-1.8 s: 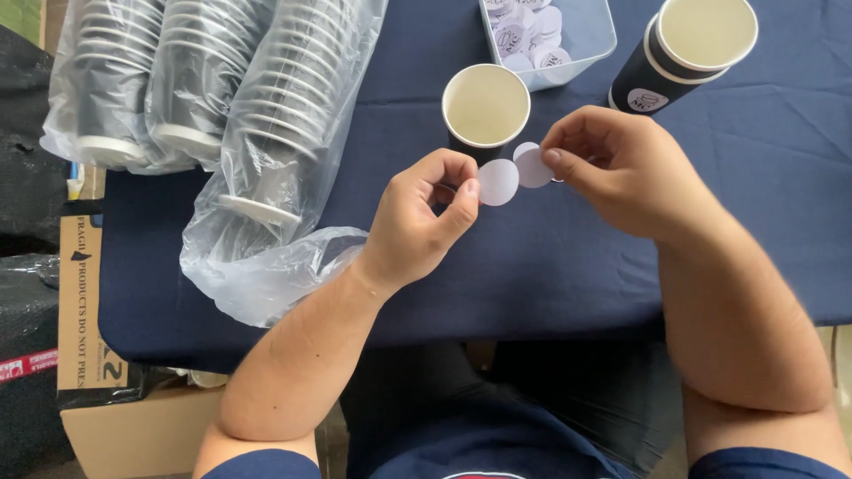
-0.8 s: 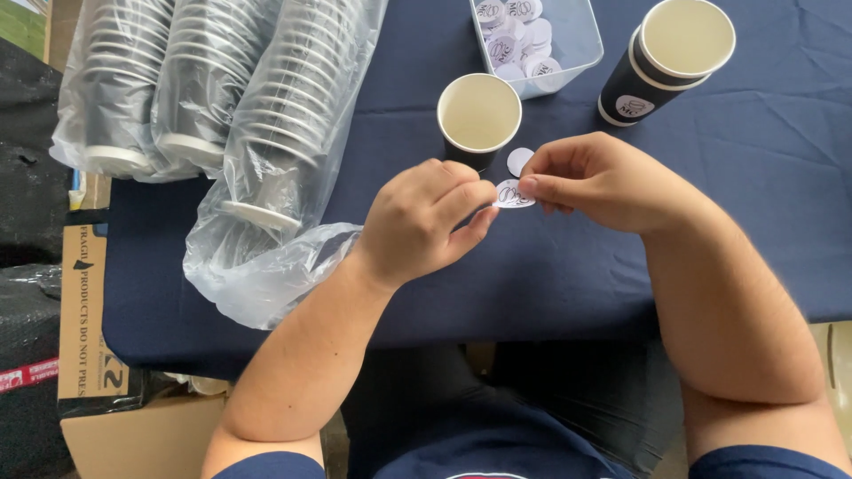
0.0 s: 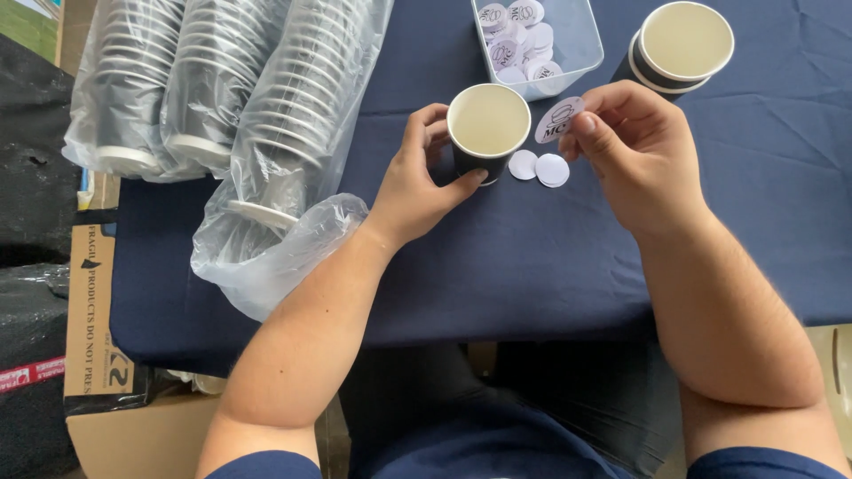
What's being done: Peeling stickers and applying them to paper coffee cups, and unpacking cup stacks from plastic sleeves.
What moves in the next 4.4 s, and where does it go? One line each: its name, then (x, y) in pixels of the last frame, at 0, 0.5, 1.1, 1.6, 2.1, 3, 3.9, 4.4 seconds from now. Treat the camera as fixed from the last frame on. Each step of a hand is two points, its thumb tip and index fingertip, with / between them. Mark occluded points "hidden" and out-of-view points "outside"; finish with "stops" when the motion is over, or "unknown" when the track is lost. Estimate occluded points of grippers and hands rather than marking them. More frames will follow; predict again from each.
round white logo sticker: (559, 120) (552, 140) (540, 148) (476, 179) (477, 172) (478, 175) (524, 196) (742, 54)
black paper cup: (486, 133) (473, 155) (455, 154) (461, 154) (458, 151) (457, 149) (515, 152) (792, 7)
left hand: (481, 175)/(451, 114) (443, 169)/(477, 118) (414, 116)/(480, 142) (412, 125)/(489, 150) (409, 129)/(483, 132) (411, 145)/(452, 103) (443, 158)/(503, 121) (465, 159)/(482, 140)
right hand: (577, 119)/(575, 119) (570, 139)/(566, 134) (550, 139)/(548, 133) (485, 176)/(488, 169) (489, 168)/(491, 161) (486, 170)/(498, 162) (508, 197)/(550, 87) (726, 43)/outside

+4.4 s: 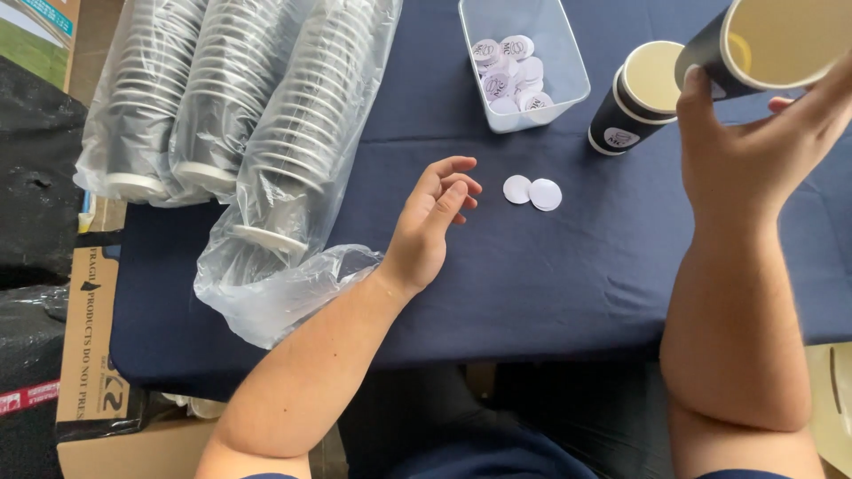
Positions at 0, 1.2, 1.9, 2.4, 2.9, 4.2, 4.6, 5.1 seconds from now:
black paper cup: (756, 48) (646, 71) stops
open plastic sleeve of cups: (293, 170) (293, 170) (238, 209) (221, 221) (238, 216) (279, 174) (279, 167) (277, 166)
short stack of black paper cups: (282, 201) (282, 201) (282, 201) (282, 201) (282, 201) (280, 186) stops
left hand: (458, 186)/(475, 168) (466, 193)/(477, 192) (356, 400)/(366, 393) (289, 427)/(273, 402) (282, 403)/(266, 378) (238, 211)/(218, 172) (240, 209)/(222, 179) (243, 256)/(231, 241)
right hand: (699, 78)/outside (505, 174)/(506, 175) (346, 339)/(314, 283) (261, 383)/(240, 370) (265, 440)/(238, 424) (321, 184)/(262, 149) (312, 189)/(268, 159) (310, 183)/(249, 152)

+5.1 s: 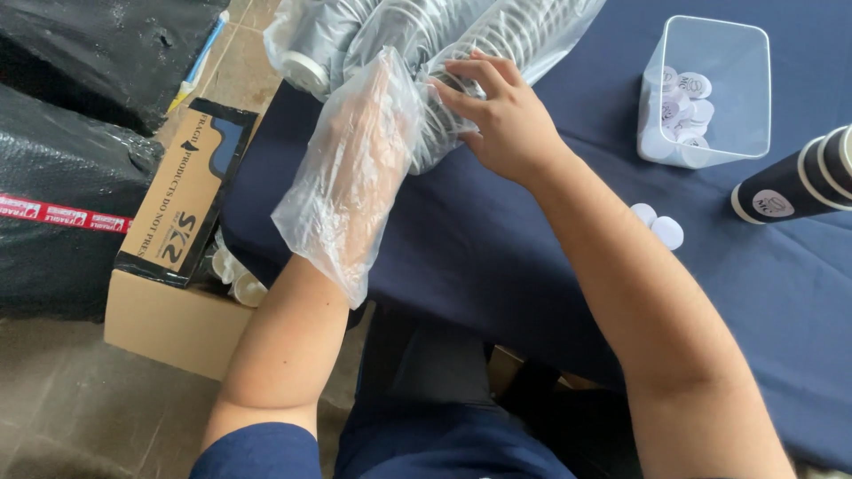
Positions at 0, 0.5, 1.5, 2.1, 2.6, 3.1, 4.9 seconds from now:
open plastic sleeve of cups: (433, 110) (433, 110) (417, 119) (402, 124) (411, 107) (460, 75) (460, 75)
short stack of black paper cups: (413, 126) (405, 125) (355, 188) (188, 380) (161, 306) (530, 184) (594, 131)
left hand: (360, 180)/(354, 162) (375, 169)/(363, 155) (379, 225)/(335, 160) (185, 455)/(158, 347) (204, 365)/(182, 247) (496, 203)/(589, 123) (610, 181)/(606, 67)
right hand: (461, 138)/(433, 87) (470, 114)/(442, 97) (452, 127)/(428, 78) (438, 126)/(420, 66) (450, 106)/(431, 42) (525, 225)/(543, 144) (744, 196)/(733, 186)

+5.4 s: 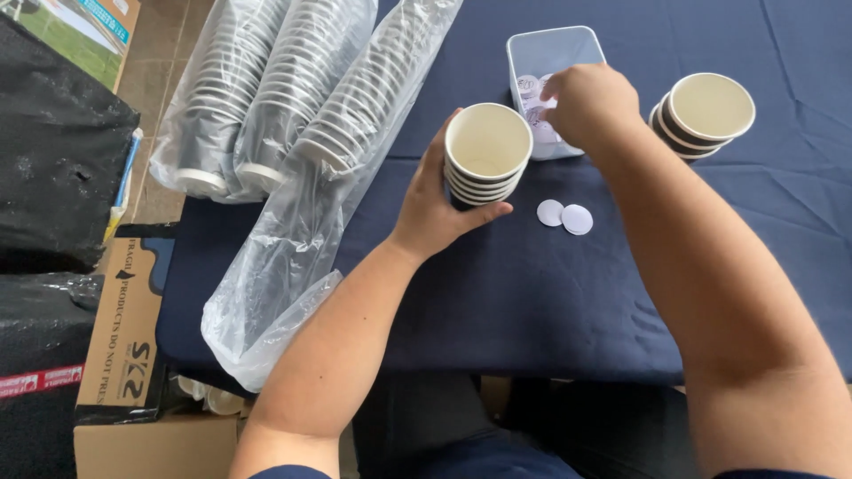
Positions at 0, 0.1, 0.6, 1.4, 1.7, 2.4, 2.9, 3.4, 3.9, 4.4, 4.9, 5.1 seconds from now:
short stack of black paper cups: (485, 157) (492, 162) (497, 161) (503, 153) (502, 150) (480, 167) (480, 157) (413, 114) (445, 114) stops
black paper cup: hidden hidden hidden hidden hidden (493, 202) (500, 191) (511, 202) (518, 173) (519, 166) (525, 166) (516, 168)
round white logo sticker: hidden hidden (543, 108) (559, 189) (545, 216) (498, 234) (503, 231) (516, 243) (524, 206) stops
left hand: (506, 211)/(455, 118) (513, 215)/(462, 121) (520, 218)/(466, 122) (535, 211)/(464, 116) (518, 201)/(461, 118) (488, 148)/(492, 148) (480, 138)/(482, 139) (444, 128)/(395, 96) (460, 155)/(404, 99) (486, 173)/(450, 124) (510, 198)/(481, 163) (513, 201)/(485, 148)
right hand: (548, 116)/(544, 103) (561, 107)/(547, 111) (535, 117)/(537, 102) (567, 185)/(567, 174) (549, 208)/(543, 211) (505, 226)/(503, 222) (508, 223)/(504, 217) (519, 237)/(517, 228) (532, 203)/(530, 200) (534, 200)/(531, 194) (542, 198)/(538, 195) (536, 203)/(532, 200)

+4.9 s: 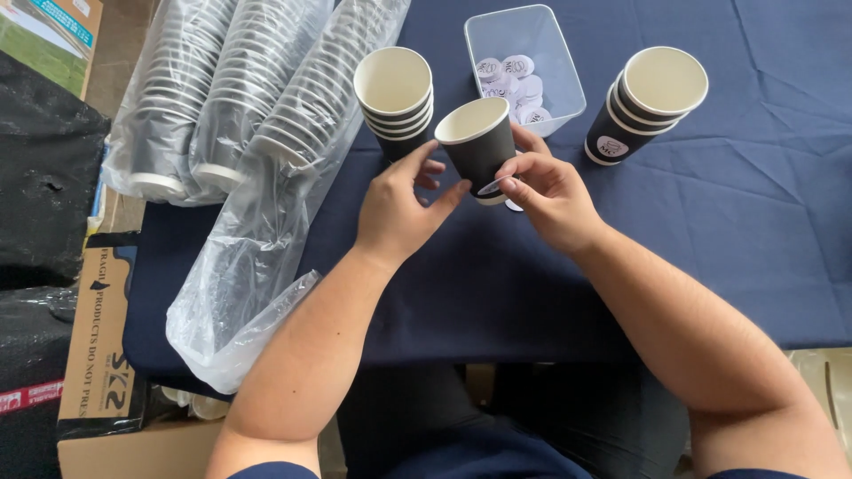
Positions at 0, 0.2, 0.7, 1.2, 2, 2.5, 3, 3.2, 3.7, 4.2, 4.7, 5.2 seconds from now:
round white logo sticker: (494, 186) (491, 190) (497, 193) (507, 198) (476, 194) (477, 199) (473, 206) (473, 202) (468, 202) stops
left hand: (468, 184)/(438, 149) (473, 186)/(443, 133) (462, 189)/(443, 144) (467, 209)/(467, 204) (483, 207)/(483, 201) (480, 203)/(484, 199) (478, 209)/(481, 203) (476, 199)/(481, 198) (475, 201)/(478, 200) (482, 199)/(486, 197) (481, 203)/(484, 199) (484, 206)/(485, 199)
right hand: (501, 182)/(498, 178) (498, 187)/(495, 184) (498, 191)/(502, 185) (505, 192)/(502, 186) (486, 203)/(478, 194) (488, 204)/(477, 190) (481, 214)/(475, 185) (473, 223)/(472, 181) (466, 225)/(466, 180) (479, 217)/(473, 174) stops

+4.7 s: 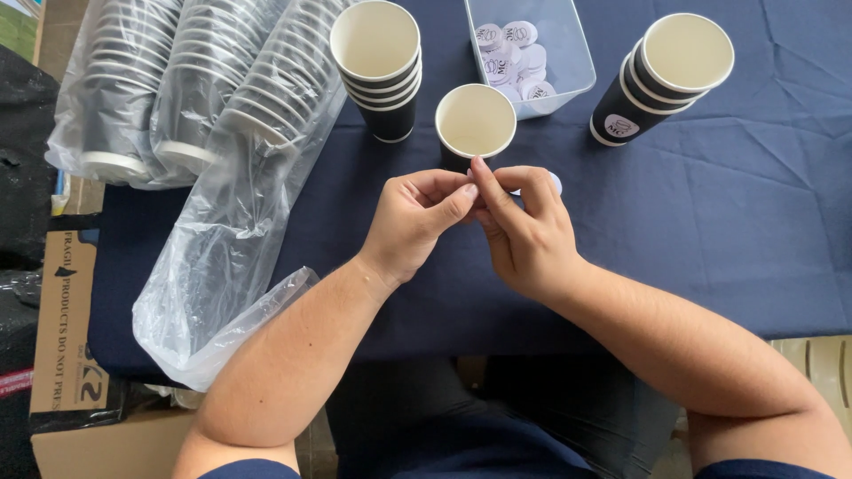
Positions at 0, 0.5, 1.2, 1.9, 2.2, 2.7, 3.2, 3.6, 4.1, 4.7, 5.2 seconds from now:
round white logo sticker: (471, 178) (471, 180) (473, 179) (472, 178) (472, 177) (473, 176) (472, 177) (478, 188) (478, 187) (472, 193) (472, 198)
left hand: (484, 188)/(486, 183) (487, 191)/(488, 183) (490, 193)/(491, 183) (490, 199)/(487, 187) (491, 199)/(487, 187) (490, 197)/(488, 187) (488, 196)/(487, 187) (478, 187)/(473, 190) (475, 186)/(473, 190) (473, 198)/(476, 201) (471, 203)/(475, 206)
right hand: (481, 206)/(475, 161) (482, 206)/(477, 162) (481, 207)/(477, 161) (483, 205)/(477, 161) (483, 204)/(477, 159) (485, 201)/(479, 157) (489, 198)/(477, 157) (484, 204)/(479, 175) (485, 202)/(479, 185) (488, 215)/(479, 199) (488, 224)/(479, 211)

